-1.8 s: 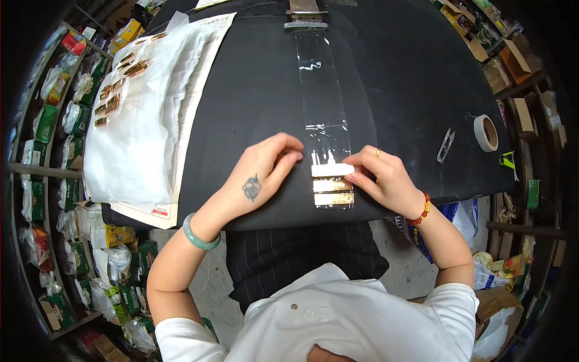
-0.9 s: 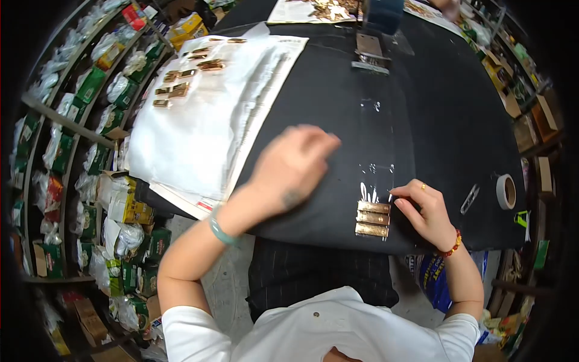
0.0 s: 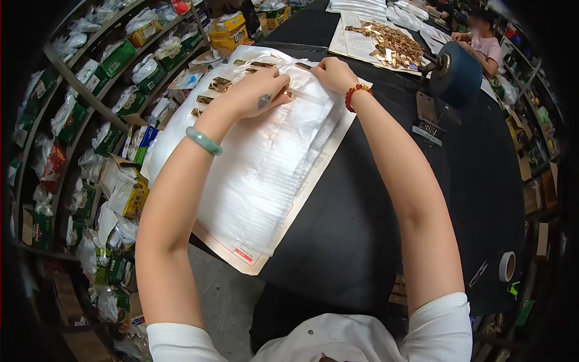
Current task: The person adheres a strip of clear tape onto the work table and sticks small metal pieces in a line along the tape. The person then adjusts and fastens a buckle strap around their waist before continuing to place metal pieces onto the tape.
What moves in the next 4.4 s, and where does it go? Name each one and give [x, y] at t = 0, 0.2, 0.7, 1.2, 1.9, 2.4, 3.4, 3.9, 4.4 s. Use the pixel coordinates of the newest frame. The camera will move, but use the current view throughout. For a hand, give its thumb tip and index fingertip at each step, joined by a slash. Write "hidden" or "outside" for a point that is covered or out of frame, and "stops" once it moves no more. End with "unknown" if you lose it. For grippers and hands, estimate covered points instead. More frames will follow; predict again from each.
gold metal plate: [305, 67] [324, 58] [419, 235] [414, 267] [409, 270] stops
gold metal plate: hidden hidden [400, 231] [407, 249] [413, 248] [419, 259] [413, 259] stops
gold metal plate: hidden hidden [371, 252] [397, 246] [402, 247] [405, 248] [394, 233] [415, 258] [420, 248]
left hand: [283, 95]/[281, 89] [283, 88]/[280, 81] [407, 218]/[404, 231] [415, 252]/[413, 247] [410, 250]/[417, 241] [422, 261]/[419, 254] [404, 239]/[410, 229] [424, 251]/[428, 247] [427, 250]/[423, 246]
right hand: [317, 70]/[322, 75] [336, 70]/[337, 73] [432, 242]/[433, 235] [422, 273]/[423, 267] [421, 274]/[423, 267] [427, 269]/[430, 258] [424, 266]/[427, 259] [428, 261]/[429, 252] [432, 255]/[431, 251]

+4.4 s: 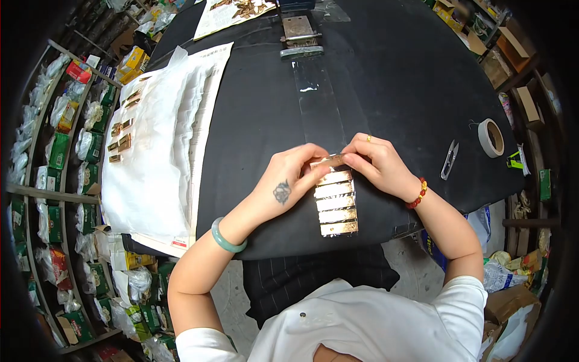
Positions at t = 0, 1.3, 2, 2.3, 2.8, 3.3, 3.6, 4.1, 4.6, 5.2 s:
gold metal plate: hidden hidden hidden hidden [106, 120] [113, 119] [168, 119] [326, 140] [327, 153] [327, 152]
gold metal plate: hidden hidden hidden hidden [113, 145] [100, 159] [146, 132] [215, 127] [283, 128] [325, 138]
left hand: [324, 160]/[324, 158] [187, 132]/[187, 112] [129, 149]/[126, 138] [131, 148]/[124, 140] [120, 147]/[108, 141] [99, 149]/[107, 146] [151, 126]/[161, 127] [308, 142]/[308, 135] [289, 135]/[290, 120] [310, 151]/[317, 133]
right hand: [347, 163]/[343, 158] [351, 156]/[343, 150] [336, 140]/[329, 136] [335, 141]/[327, 139] [139, 121]/[137, 118] [126, 114]/[128, 107] [192, 110]/[186, 104] [344, 142]/[339, 146] [344, 153]/[341, 147] [339, 142]/[333, 138]

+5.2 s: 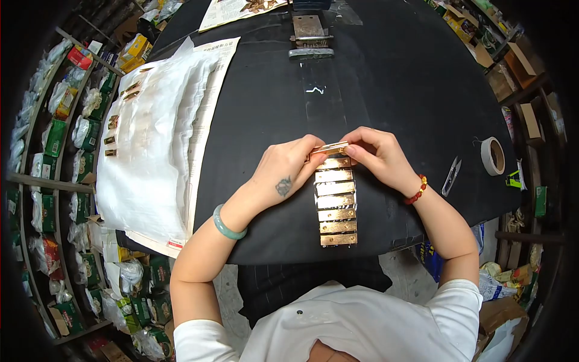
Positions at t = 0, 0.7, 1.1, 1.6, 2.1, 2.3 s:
gold metal plate: hidden [268, 125] [295, 129] [329, 137] stops
left hand: [316, 161]/[324, 143] [272, 125]/[280, 116] [296, 132]/[302, 124] [312, 135]/[315, 123] [300, 144]/[311, 134] [302, 148]/[317, 135]
right hand: [346, 153]/[340, 149] [347, 151]/[343, 146] [345, 149]/[341, 141] [344, 141]/[339, 134] [347, 139]/[345, 134] [350, 138]/[348, 134]

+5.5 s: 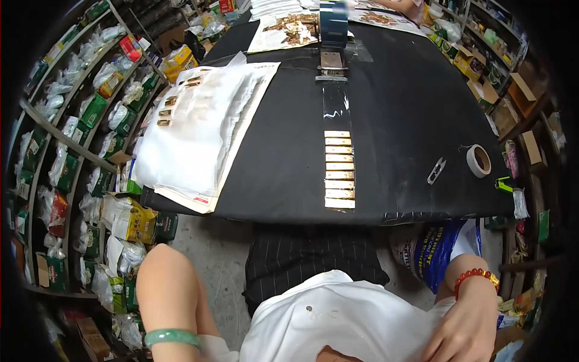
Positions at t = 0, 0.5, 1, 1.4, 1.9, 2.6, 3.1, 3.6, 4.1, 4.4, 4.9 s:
gold metal plate: hidden hidden hidden [185, 84] [185, 82] [193, 77] [349, 105] [365, 125] [336, 125] stops
gold metal plate: hidden hidden hidden hidden [164, 114] [165, 114] [155, 111] [300, 88] [310, 109] [312, 110] [335, 114]
gold metal plate: hidden hidden hidden hidden hidden hidden hidden hidden [296, 106] [296, 107] [313, 104]

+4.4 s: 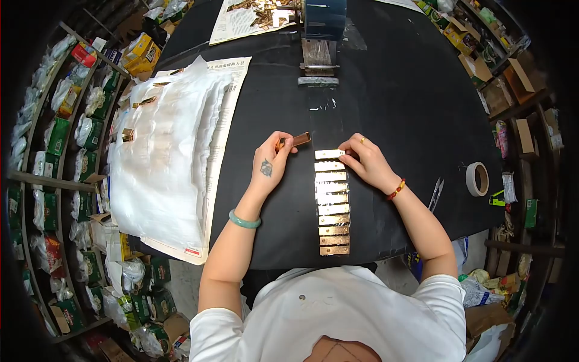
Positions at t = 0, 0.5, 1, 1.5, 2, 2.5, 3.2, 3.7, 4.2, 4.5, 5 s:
gold metal plate: [299, 139] [328, 145] [333, 143] [331, 143] stops
gold metal plate: [280, 146] [301, 143] [306, 138] [310, 133] [319, 133] [327, 133] [331, 132] [325, 135] [320, 145] stops
left hand: [291, 140]/[293, 144] [311, 142]/[312, 147] [323, 136]/[326, 144] [318, 132]/[320, 145] [300, 129]/[311, 127] [321, 132]/[325, 127] [315, 132]/[320, 135] [305, 147]/[317, 132] [248, 316]/[248, 313] [266, 339]/[265, 336] [276, 335]/[266, 332]
right hand: [344, 156]/[343, 152] [344, 150]/[341, 142] [342, 146]/[339, 139] [340, 149]/[339, 143] [340, 148]/[339, 143] [337, 138]/[335, 132] [340, 135]/[339, 131] [340, 136]/[337, 130] [278, 306]/[271, 303] [276, 323]/[276, 321] [279, 325]/[278, 321]

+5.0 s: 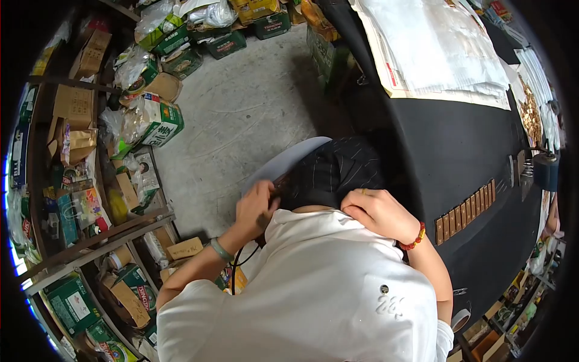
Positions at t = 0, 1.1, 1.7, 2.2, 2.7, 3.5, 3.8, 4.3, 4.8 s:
black buckle strap: hidden [309, 185] [317, 189] [317, 189] [320, 186] [325, 186] [314, 184] [312, 182] [322, 193]
left hand: [276, 208]/[273, 195] [290, 188]/[290, 179] [305, 184]/[303, 185] [304, 174]/[305, 178] [307, 180]/[307, 181] [312, 187]/[317, 180] [307, 178]/[311, 172] [308, 175]/[308, 169] [304, 174]/[303, 162]
right hand: [348, 216]/[349, 212] [324, 194]/[319, 181] [333, 197]/[329, 183] [334, 195]/[338, 193] [336, 178]/[337, 178] [343, 176]/[344, 175] [315, 192]/[325, 183] [306, 194]/[314, 180] [331, 210]/[337, 197]

